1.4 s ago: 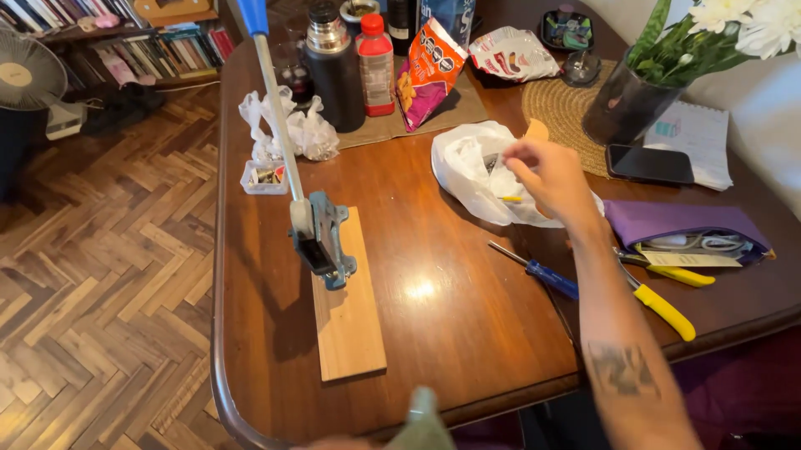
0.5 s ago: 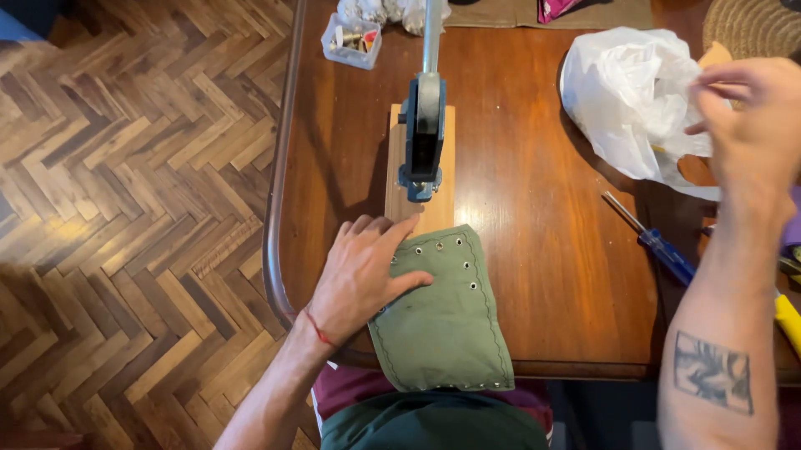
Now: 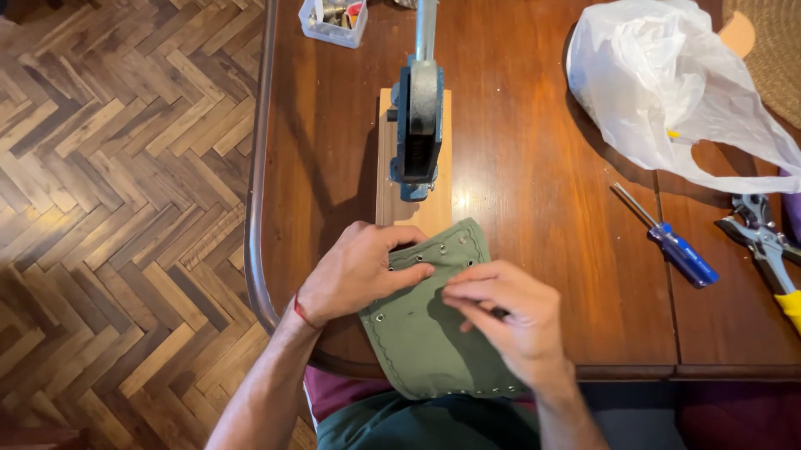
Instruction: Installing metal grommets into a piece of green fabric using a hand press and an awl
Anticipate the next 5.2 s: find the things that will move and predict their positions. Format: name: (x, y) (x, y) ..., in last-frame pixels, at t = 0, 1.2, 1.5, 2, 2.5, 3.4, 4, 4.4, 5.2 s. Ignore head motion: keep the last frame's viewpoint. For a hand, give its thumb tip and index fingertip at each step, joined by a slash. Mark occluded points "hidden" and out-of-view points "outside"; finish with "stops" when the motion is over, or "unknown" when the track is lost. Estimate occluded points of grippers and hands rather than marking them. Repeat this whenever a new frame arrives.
green fabric piece with grommets: (434, 319) (443, 333) (472, 389) (458, 388) (455, 393) (482, 390) (484, 336) (505, 332) (500, 369)
left hand: (434, 271)/(429, 253) (431, 294)/(444, 293) (460, 356)/(455, 356) (457, 407)/(463, 394) (446, 400)/(466, 404) (443, 385)/(451, 390) (479, 380)/(485, 348) (469, 424)/(500, 398) (478, 354)/(476, 340)
right hand: (450, 307)/(449, 296) (438, 296)/(464, 261) (461, 355)/(467, 345) (472, 391)/(487, 393) (477, 405)/(480, 408) (541, 417)/(541, 395) (505, 386)/(491, 327) (510, 340)/(487, 326) (490, 342)/(481, 339)

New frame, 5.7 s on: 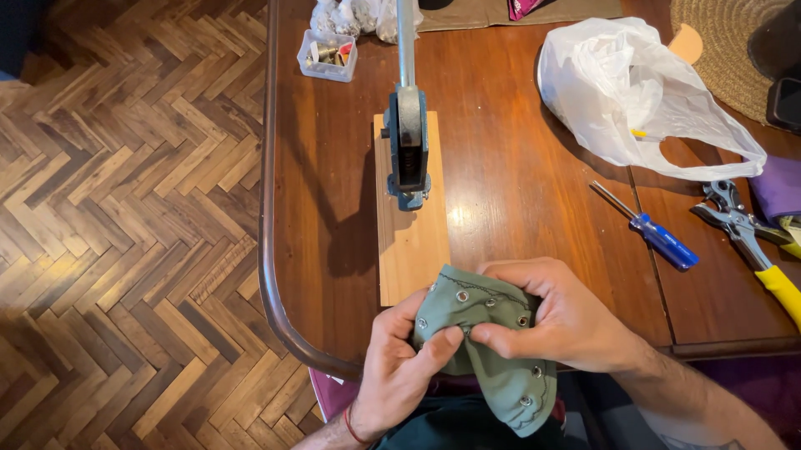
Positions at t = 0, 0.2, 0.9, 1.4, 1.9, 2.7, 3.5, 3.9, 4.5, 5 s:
green fabric piece with grommets: (486, 344) (479, 361) (420, 263) (414, 249) (412, 254) (414, 255) (414, 263) (410, 263) (413, 259) (465, 330)
blue hand press with long lever: (407, 141) (407, 141) (407, 141) (407, 141) (407, 141) (209, 176) (234, 198) (373, 145) (402, 140) (402, 140)
left hand: (459, 327)/(468, 312) (473, 389)/(440, 388) (404, 202)/(395, 203) (399, 191)/(378, 178) (415, 195)/(403, 184) (420, 193)/(396, 186) (420, 199)/(399, 181) (416, 207)/(389, 158) (390, 198)/(369, 156) (431, 293)/(418, 241)
right hand: (471, 331)/(486, 331) (484, 394)/(488, 384) (418, 181)/(423, 163) (405, 172)/(413, 154) (410, 164)/(429, 139) unknown

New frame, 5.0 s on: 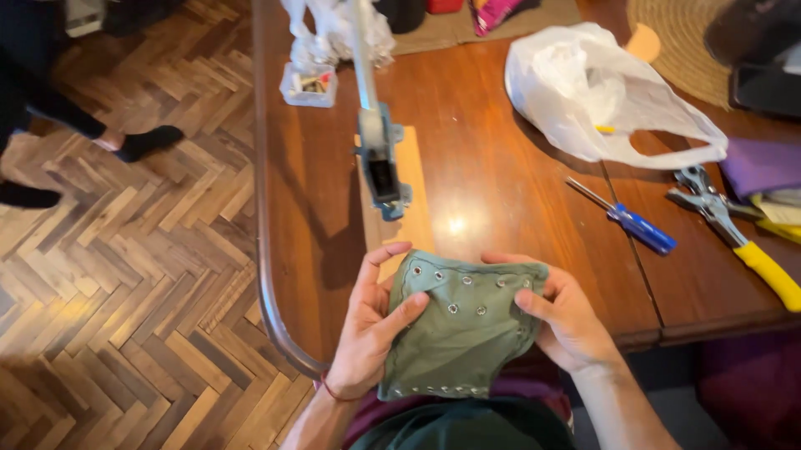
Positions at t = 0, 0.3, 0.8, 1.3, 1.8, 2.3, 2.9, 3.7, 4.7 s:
green fabric piece with grommets: (458, 325) (513, 285) (503, 238) (508, 243) (508, 243) (508, 243) (504, 252) (508, 257) (521, 243)
small yellow-handled awl: (606, 129) (606, 129) (606, 129) (606, 129) (606, 129) (688, 157) (526, 291) hidden (589, 285)
left hand: (422, 291)/(407, 244) (458, 243)/(436, 186) (468, 325)/(475, 326) (472, 294)/(471, 287) (503, 309)/(510, 298) (471, 279)/(466, 276) (510, 214)/(479, 204) (463, 263)/(443, 248) (524, 292)/(506, 241)
right hand: (515, 293)/(489, 258) (581, 231)/(583, 212) (595, 326)/(580, 304) (620, 240)/(638, 208) (649, 130)/(649, 115) (683, 161)/(698, 157) (537, 276)/(533, 288) (607, 196)/(599, 195) (574, 285)/(574, 276)

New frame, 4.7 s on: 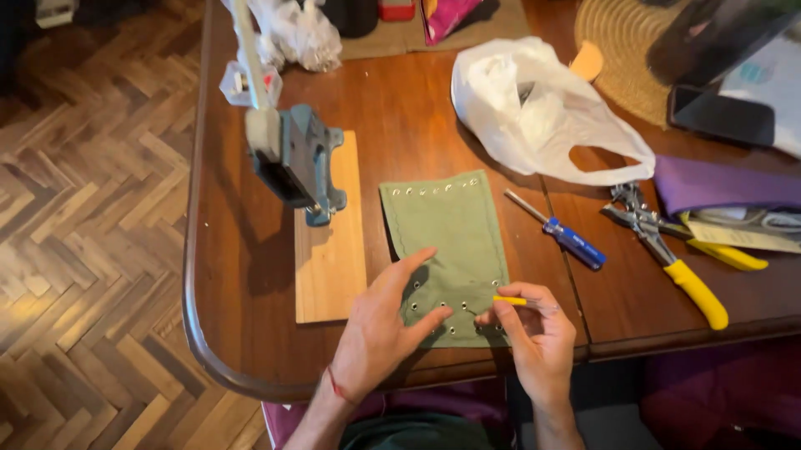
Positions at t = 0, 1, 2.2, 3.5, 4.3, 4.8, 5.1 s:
green fabric piece with grommets: (448, 256) (434, 254) (425, 254) (422, 252) (427, 249) (422, 251) (424, 264)
small yellow-handled awl: (513, 301) (487, 320) (468, 324) (459, 323) (446, 327) (451, 327) (577, 282)
left hand: (445, 307)/(430, 254) (446, 318)/(431, 258) (438, 310)/(420, 267) (434, 306)/(412, 265) (434, 307)/(408, 256) (430, 304)/(397, 252) (428, 307)/(397, 260)
right hand: (498, 301)/(499, 292) (473, 319)/(483, 310) (454, 318)/(467, 306) (444, 317)/(457, 305) (436, 316)/(447, 310) (442, 325)/(453, 309) (562, 282)/(565, 265)

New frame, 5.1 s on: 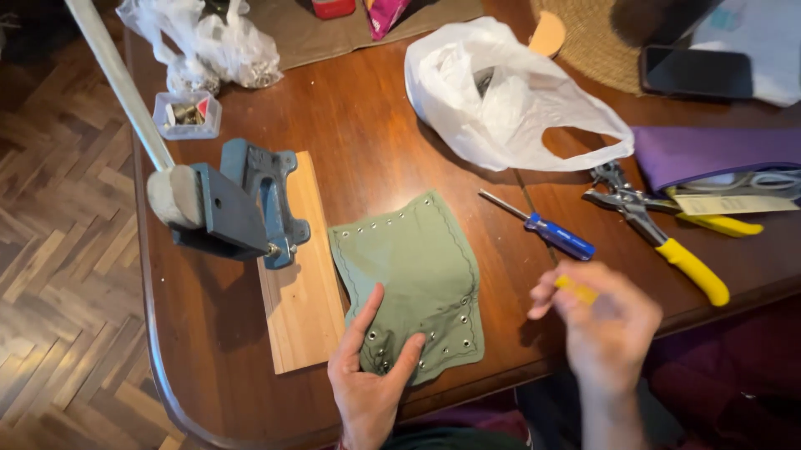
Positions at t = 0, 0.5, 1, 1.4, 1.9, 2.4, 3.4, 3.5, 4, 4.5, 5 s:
green fabric piece with grommets: (408, 288) (409, 295) (406, 298) (408, 299) (403, 299) (404, 296) (423, 359) (430, 384) (394, 345) (371, 258) (387, 250)
small yellow-handled awl: (573, 289) hidden hidden hidden (503, 132) stops
small metal grommet: hidden hidden hidden hidden hidden (411, 330) hidden hidden hidden (382, 248) (401, 242)
left hand: (419, 336)/(378, 289) (418, 337)/(383, 290) (412, 341)/(379, 288) (407, 342)/(375, 290) (394, 346)/(371, 292) (399, 347)/(373, 292) (401, 433)/(399, 350) (414, 442)/(401, 367) (393, 385)/(386, 345) (377, 247)/(363, 257) (389, 249)/(360, 270)
right hand: (557, 291)/(558, 273) (488, 123)/(489, 122) (497, 88)/(495, 96) (508, 100)/(499, 106) (495, 231)/(490, 220) (419, 336)/(425, 335) (463, 411)/(443, 386) (460, 395)/(453, 355) (416, 363)/(406, 315) (389, 255)/(416, 212) (401, 238)/(423, 201)

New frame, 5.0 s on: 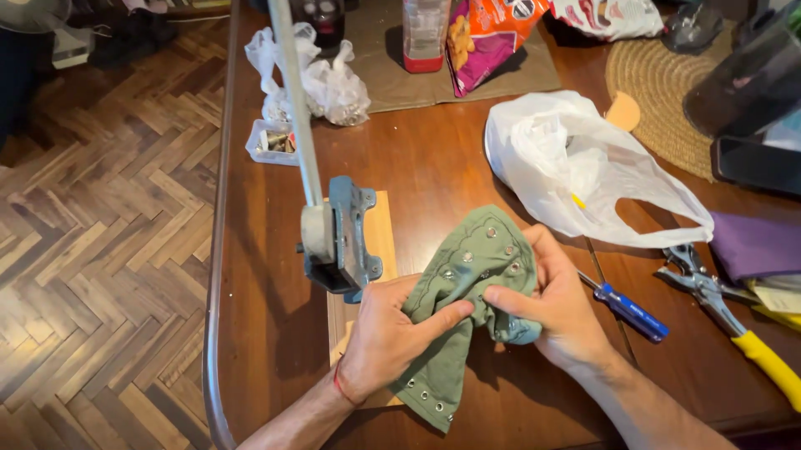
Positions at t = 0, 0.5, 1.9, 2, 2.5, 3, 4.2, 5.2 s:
green fabric piece with grommets: (466, 306) (464, 310) (459, 318) (460, 318) (462, 353) (348, 313) (342, 305) (327, 313)
blue hand press with long lever: (334, 240) (334, 240) (334, 240) (334, 240) (334, 240) (334, 240) (334, 240) (286, 273)
small metal grommet: (481, 301) (469, 314) (464, 313) (465, 312) hidden hidden hidden hidden
left hand: (469, 306)/(435, 322) (459, 312)/(427, 330) (452, 312)/(437, 329) (454, 312)/(439, 330) (457, 357)/(426, 374) (359, 300)/(333, 304) (352, 282)/(340, 242) (362, 299)/(355, 276)
right hand: (484, 298)/(504, 263) (476, 309)/(503, 266) (467, 311)/(500, 273) (470, 310)/(500, 273) (469, 358)/(465, 296) (385, 267)/(391, 241) (387, 272)/(393, 238) outside

